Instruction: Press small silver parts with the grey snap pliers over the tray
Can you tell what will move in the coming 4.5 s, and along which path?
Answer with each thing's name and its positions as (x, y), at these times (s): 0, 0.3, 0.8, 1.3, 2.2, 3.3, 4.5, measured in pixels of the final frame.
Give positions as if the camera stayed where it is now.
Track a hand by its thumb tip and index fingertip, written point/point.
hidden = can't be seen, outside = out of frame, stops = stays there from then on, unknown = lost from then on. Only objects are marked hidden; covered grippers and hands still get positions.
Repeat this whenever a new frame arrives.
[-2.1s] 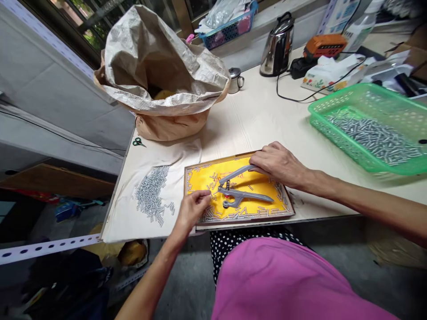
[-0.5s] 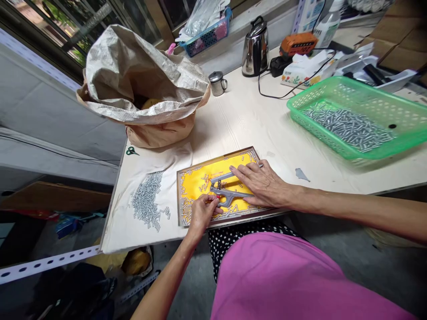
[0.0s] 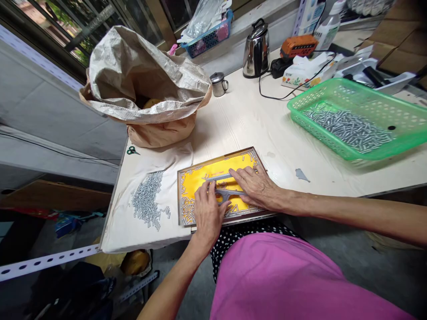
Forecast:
grey snap pliers: (227, 191) (227, 189) (230, 186) (226, 182) (229, 197) stops
small silver part: hidden hidden hidden hidden (160, 189) (214, 199) (217, 202)
left hand: (226, 198)/(216, 182) (226, 188)/(222, 172) (230, 188)/(227, 172) (210, 193)/(213, 187) (159, 191)/(163, 190) (215, 198)/(214, 202) (220, 204)/(216, 206)
right hand: (242, 191)/(230, 171) (233, 187)/(224, 171) (232, 192)/(230, 175) (246, 159)/(252, 161) (248, 174)/(253, 175) (238, 171)/(246, 169) (240, 199)/(233, 174)

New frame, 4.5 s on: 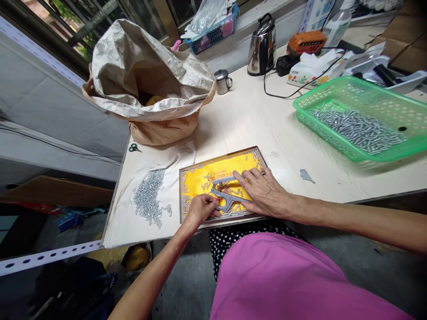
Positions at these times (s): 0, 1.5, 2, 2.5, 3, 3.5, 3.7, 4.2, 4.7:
grey snap pliers: (229, 195) (233, 180) (236, 186) (233, 195) (232, 195) (233, 196) (233, 197) (232, 196) (232, 187)
small silver part: hidden hidden hidden (188, 190) (220, 200) (221, 201) (221, 202) (221, 201) hidden
left hand: (221, 203)/(218, 205) (234, 187)/(238, 187) (160, 187)/(163, 189) (186, 190)/(187, 190) (220, 200)/(219, 203) (222, 202)/(221, 206) (222, 202)/(221, 206) (220, 202)/(220, 206) (229, 189)/(227, 170)
right hand: (242, 199)/(235, 173) (246, 166)/(244, 162) (257, 165)/(261, 164) (247, 171)/(253, 172) (244, 170)/(250, 171) (242, 195)/(240, 168) (244, 215)/(237, 175) (247, 200)/(239, 178) (240, 182)/(228, 171)

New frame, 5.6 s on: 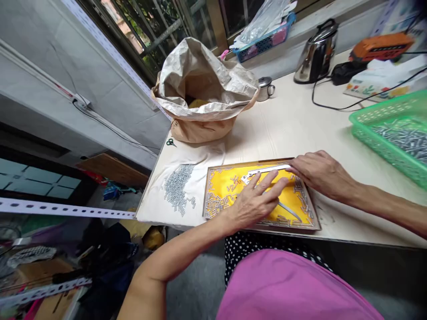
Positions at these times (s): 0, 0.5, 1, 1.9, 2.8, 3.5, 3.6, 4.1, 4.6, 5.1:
grey snap pliers: (262, 185) (264, 194) (262, 195) (257, 198) (257, 199) (255, 198) (254, 198) (259, 192) (263, 189) (259, 185)
left hand: (271, 200)/(278, 201) (187, 199)/(189, 200) (185, 196)/(186, 198) (243, 201)/(240, 202) (243, 206)/(241, 209) (242, 205)/(239, 202) (246, 205)/(240, 191) (253, 195)/(256, 179) (256, 191)/(258, 179) (267, 200)/(270, 198)

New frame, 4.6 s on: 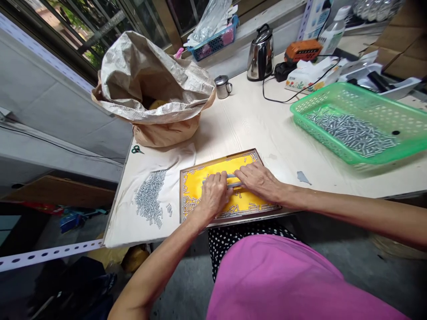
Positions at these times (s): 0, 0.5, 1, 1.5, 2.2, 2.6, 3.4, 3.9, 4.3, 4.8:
grey snap pliers: (232, 184) (227, 180) (235, 192) (232, 195) (227, 195) (226, 195) (227, 197) (227, 197) (227, 197) (225, 195)
small silver part: hidden hidden hidden (156, 207) (215, 199) (216, 200) (216, 201) (216, 202) (216, 202) hidden
left hand: (226, 187)/(226, 175) (235, 193)/(238, 191) (159, 213)/(158, 215) (156, 207)/(159, 207) (215, 200)/(215, 203) (216, 201)/(215, 205) (216, 202)/(216, 207) (215, 203)/(215, 207) (215, 203)/(215, 207) (222, 203)/(214, 184)
right hand: (239, 180)/(239, 178) (246, 162)/(251, 164) (259, 173)/(263, 172) (254, 174)/(260, 175) (242, 172)/(251, 173) (239, 172)/(241, 170) (241, 203)/(233, 174) (241, 201)/(232, 175) (240, 201)/(232, 174) (239, 194)/(228, 176)

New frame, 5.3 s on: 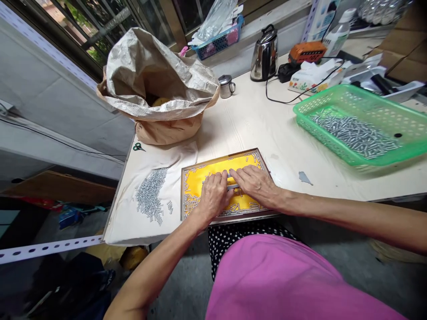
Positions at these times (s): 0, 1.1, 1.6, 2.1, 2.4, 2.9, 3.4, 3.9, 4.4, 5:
grey snap pliers: (232, 185) (235, 178) (233, 187) (230, 196) (230, 195) (230, 194) (230, 194) (229, 195) (228, 195) (229, 184)
small silver part: hidden hidden hidden (165, 205) (208, 199) (218, 200) (219, 199) (219, 200) (218, 200) hidden
left hand: (229, 188)/(227, 174) (191, 188)/(196, 184) (163, 215)/(162, 219) (166, 209)/(167, 207) (209, 200)/(208, 201) (220, 201)/(219, 203) (220, 203)/(218, 204) (219, 203)/(218, 204) (216, 202)/(216, 203) (226, 187)/(226, 178)
right hand: (241, 179)/(231, 173) (257, 162)/(264, 162) unknown

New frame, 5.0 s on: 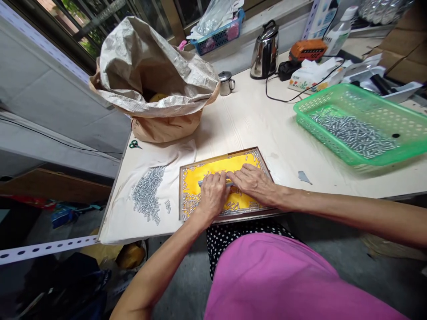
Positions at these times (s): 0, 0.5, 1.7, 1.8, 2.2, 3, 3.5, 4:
grey snap pliers: (229, 183) (233, 183) (226, 192) (226, 190) (228, 193) (231, 193) stops
small silver part: hidden hidden hidden hidden (167, 204) (218, 198) stops
left hand: (226, 187)/(226, 177) (229, 187)/(230, 181) (165, 203)/(168, 206) (164, 205)/(168, 207) (164, 207)/(167, 209) (220, 197)/(218, 201) stops
right hand: (238, 179)/(231, 178) (242, 180)/(239, 183) (248, 171)/(249, 170) (250, 170)/(250, 168) (248, 172)/(252, 173) (246, 171)/(250, 171) (242, 189)/(242, 169) (243, 202)/(239, 172)

